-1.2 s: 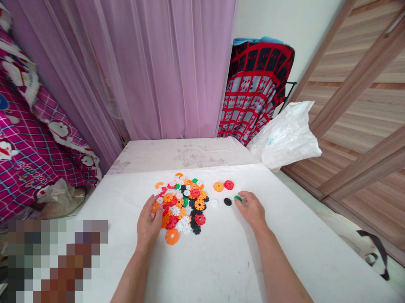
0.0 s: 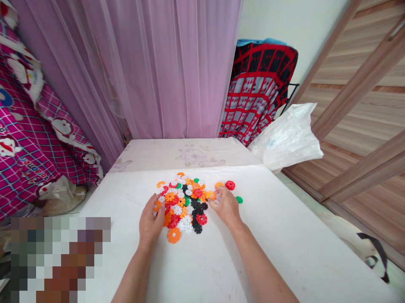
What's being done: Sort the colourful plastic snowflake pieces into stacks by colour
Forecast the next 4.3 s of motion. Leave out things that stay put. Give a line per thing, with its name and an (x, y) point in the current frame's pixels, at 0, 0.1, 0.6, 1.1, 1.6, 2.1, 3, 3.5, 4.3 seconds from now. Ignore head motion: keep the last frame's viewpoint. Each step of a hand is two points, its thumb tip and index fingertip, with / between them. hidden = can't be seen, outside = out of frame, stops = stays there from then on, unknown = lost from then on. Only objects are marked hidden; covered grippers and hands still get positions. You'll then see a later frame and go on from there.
orange snowflake piece: (211, 196) (220, 187) stops
red snowflake piece: (201, 219) (201, 219) (201, 219) (201, 219) (201, 219) (201, 219) (208, 214) (234, 181) (231, 184)
right hand: (211, 199)/(215, 191) (218, 193)/(221, 185) (220, 186)/(223, 179) (222, 191)/(220, 182) (223, 190)/(216, 184) (212, 200)/(208, 200) (211, 220)/(209, 214) (239, 183)/(239, 183) (238, 182)/(236, 184)

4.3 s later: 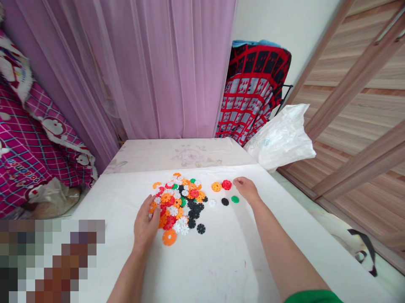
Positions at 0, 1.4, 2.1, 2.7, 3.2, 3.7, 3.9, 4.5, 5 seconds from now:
black snowflake piece: (201, 228) (226, 199) (225, 201) (225, 201) (225, 201) hidden hidden hidden hidden
black snowflake piece: (200, 207) (200, 207) (200, 207) (199, 209) (229, 199) (226, 201) (225, 200) (225, 200) hidden
right hand: (234, 182)/(232, 184) (226, 202)/(226, 199) (201, 216)/(199, 211) (200, 211)/(197, 210) (232, 198)/(231, 199) (229, 198)/(228, 198) (231, 199)/(229, 198) (227, 203)/(225, 199) (209, 202)/(205, 200)

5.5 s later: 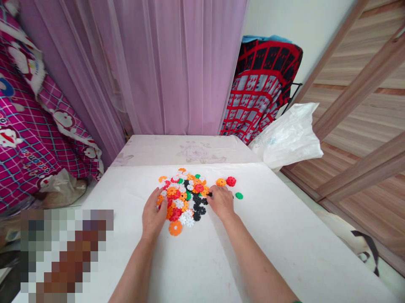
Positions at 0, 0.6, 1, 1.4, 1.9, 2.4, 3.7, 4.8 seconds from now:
black snowflake piece: (209, 194) (235, 193) (231, 196) (229, 197) (230, 197) (230, 197) hidden hidden
black snowflake piece: (204, 201) (204, 201) (204, 201) (204, 201) (204, 201) (205, 201) (227, 197) (229, 197)
black snowflake piece: (202, 210) (202, 210) (202, 210) (202, 210) (202, 210) (202, 210) (202, 210) (235, 195)
right hand: (210, 196)/(210, 193) (235, 198)/(236, 193) (233, 198)/(233, 194) (233, 198)/(232, 193) (210, 206)/(207, 202) (207, 206)/(204, 201) (224, 199)/(221, 199) (235, 197)/(234, 195)

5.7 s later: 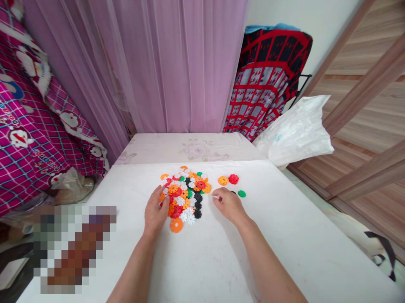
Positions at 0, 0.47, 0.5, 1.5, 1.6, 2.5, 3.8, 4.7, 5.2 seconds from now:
red snowflake piece: (201, 185) (201, 185) (201, 185) (202, 187) (202, 187) (206, 187) (206, 187) (206, 187) (211, 187)
orange snowflake piece: hidden hidden hidden hidden hidden (206, 182) (225, 178) stops
right hand: (216, 199)/(212, 198) (207, 192)/(208, 187) (207, 192)/(208, 187) (206, 196)/(207, 188) (205, 195)/(206, 189) (206, 195)/(207, 187) (230, 183)/(229, 174) (219, 185)/(217, 182) (211, 193)/(210, 186)

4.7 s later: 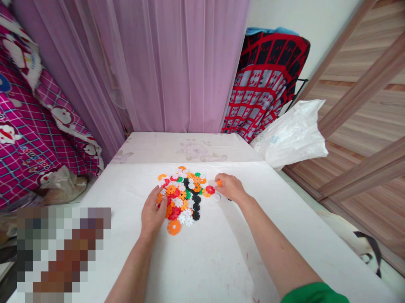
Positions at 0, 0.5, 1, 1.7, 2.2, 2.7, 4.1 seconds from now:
red snowflake piece: (210, 189) (210, 189) (233, 177) stops
orange snowflake piece: (206, 193) (206, 193) (206, 193) (206, 193) (205, 192) (238, 189) (222, 180)
right hand: (217, 186)/(215, 183) (208, 194)/(207, 187) (233, 179)/(233, 173) (229, 178)/(229, 175) (204, 197)/(204, 191) (236, 192)/(238, 186) (197, 191)/(199, 187)

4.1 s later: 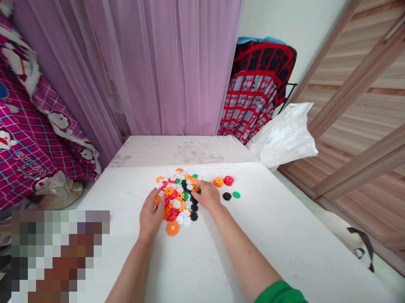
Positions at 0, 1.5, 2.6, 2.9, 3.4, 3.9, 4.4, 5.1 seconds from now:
right hand: (194, 192)/(197, 189) (206, 194)/(207, 193) (197, 182)/(195, 178) (195, 184)/(193, 179) (206, 180)/(203, 176) (195, 190)/(195, 182) (209, 187)/(207, 176) (209, 185)/(203, 180)

